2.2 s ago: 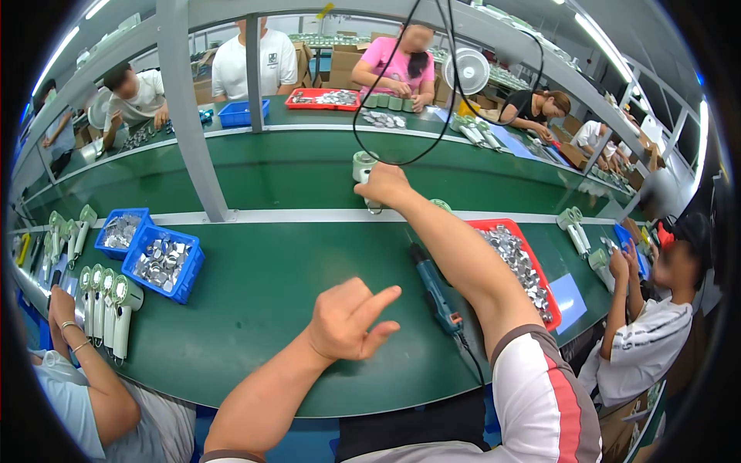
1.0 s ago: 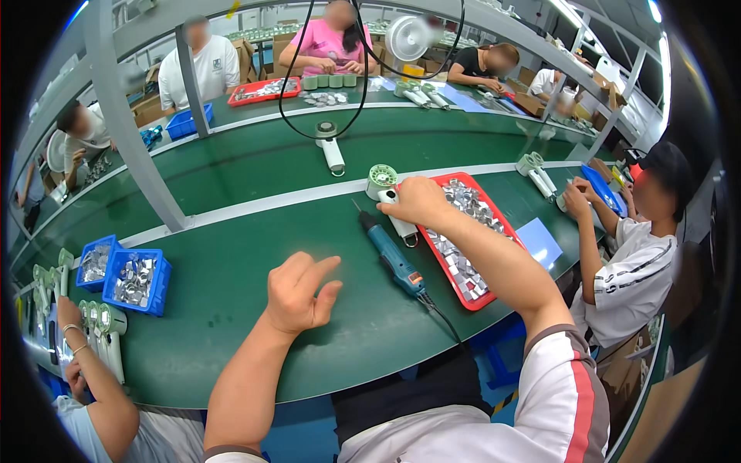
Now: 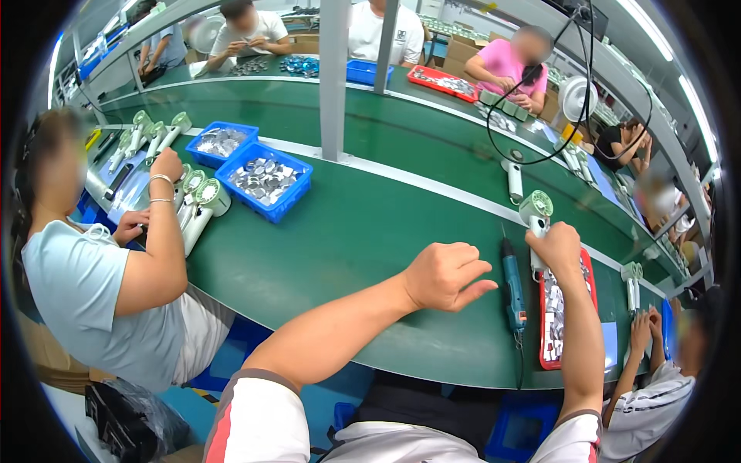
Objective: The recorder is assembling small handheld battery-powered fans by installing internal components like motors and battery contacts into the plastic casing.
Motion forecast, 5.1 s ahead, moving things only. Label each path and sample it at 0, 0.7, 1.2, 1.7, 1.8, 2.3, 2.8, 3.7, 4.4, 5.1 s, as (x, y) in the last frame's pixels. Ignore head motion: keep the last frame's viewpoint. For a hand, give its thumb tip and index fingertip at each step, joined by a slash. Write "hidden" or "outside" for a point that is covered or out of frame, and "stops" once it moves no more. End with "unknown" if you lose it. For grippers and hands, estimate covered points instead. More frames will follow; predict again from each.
white handheld fan with open green head: (537, 234) (468, 309) stops
spiked silver metal disc: hidden hidden hidden hidden hidden hidden hidden (464, 236) (481, 270) (476, 275)
left hand: (482, 284)/(486, 268) (478, 259)/(472, 250) (286, 111)/(283, 113) (214, 149)/(219, 146) (214, 148)/(218, 147) (225, 125)/(220, 122) (342, 137)/(340, 124) (449, 237)/(455, 231) (459, 270)/(472, 266) (455, 271)/(476, 261)
right hand: (527, 235)/(546, 243) (449, 314)/(474, 321) (472, 359)/(470, 360) (479, 366)/(472, 368) (478, 368)/(472, 370) (470, 370)/(469, 371) (445, 363)/(468, 348) (426, 367)/(459, 362) (493, 284)/(492, 261) (475, 292)/(493, 258)

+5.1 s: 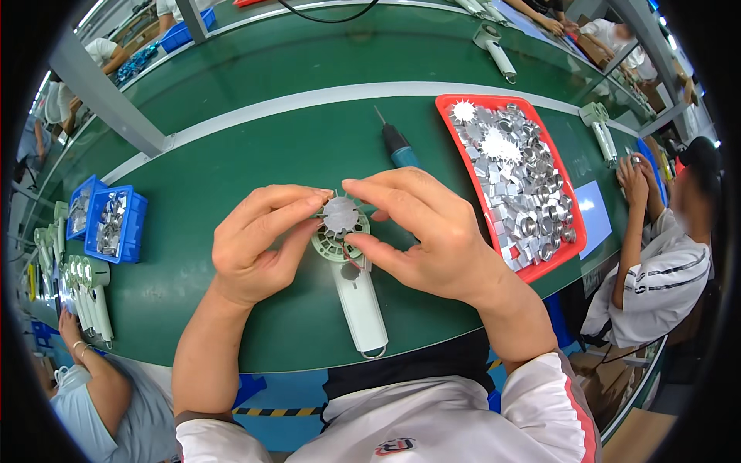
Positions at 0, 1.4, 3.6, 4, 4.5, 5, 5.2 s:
spiked silver metal disc: (339, 215) (383, 192) (381, 220) stops
left hand: (314, 217)/(323, 199) (332, 258)/(326, 235) (337, 256)/(341, 238) stops
right hand: (354, 236)/(345, 184) (395, 211)/(397, 192) (384, 241)/(361, 240) (393, 237)/(361, 244) (387, 237)/(360, 241) (392, 234)/(378, 227) (418, 217)/(396, 201)

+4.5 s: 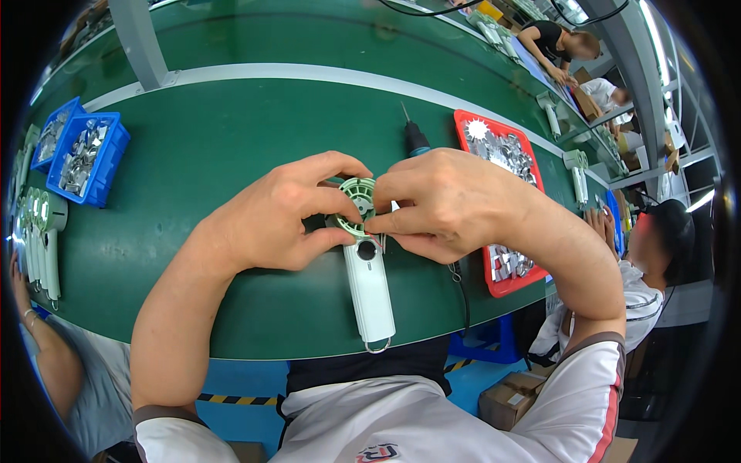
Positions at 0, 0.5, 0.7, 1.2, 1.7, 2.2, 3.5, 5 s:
spiked silver metal disc: (395, 208) (395, 208) (395, 208) (388, 215) (396, 211) (408, 201) (373, 210) (370, 214)
left hand: (344, 239)/(353, 220) (342, 238)/(353, 219) (339, 240)/(353, 220) (333, 242)/(351, 221) (330, 242)/(350, 220) (338, 246)/(337, 205) (350, 247)/(349, 191) (344, 245)/(350, 208)
right hand: (398, 228)/(374, 226) (408, 225)/(396, 216) (422, 215)/(404, 195) (395, 237)/(387, 213) (393, 226)/(390, 174) (410, 223)/(408, 173) (388, 231)/(377, 206) (393, 224)/(382, 209)

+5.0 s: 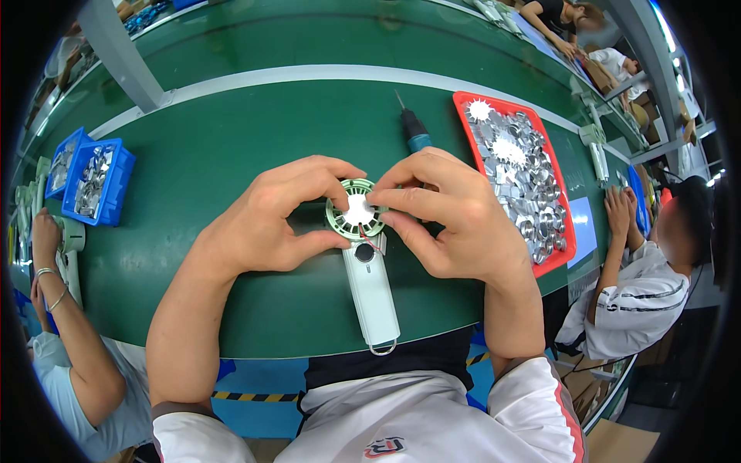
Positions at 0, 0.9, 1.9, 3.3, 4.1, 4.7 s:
white handheld fan with open green head: (366, 260) (362, 262) (359, 260) (321, 247) stops
spiked silver metal disc: (359, 211) (354, 211) (352, 209) (313, 190) stops
left hand: (344, 242)/(343, 205) (337, 241)/(361, 205) (331, 239)/(350, 212) (292, 220)/(308, 194) (284, 218)/(305, 192) (284, 219)/(305, 193)
right hand: (390, 218)/(374, 203) (394, 225)/(379, 212) (389, 244)/(366, 221) (556, 284)/(565, 272) (544, 287)/(557, 280) (545, 288)/(557, 280)

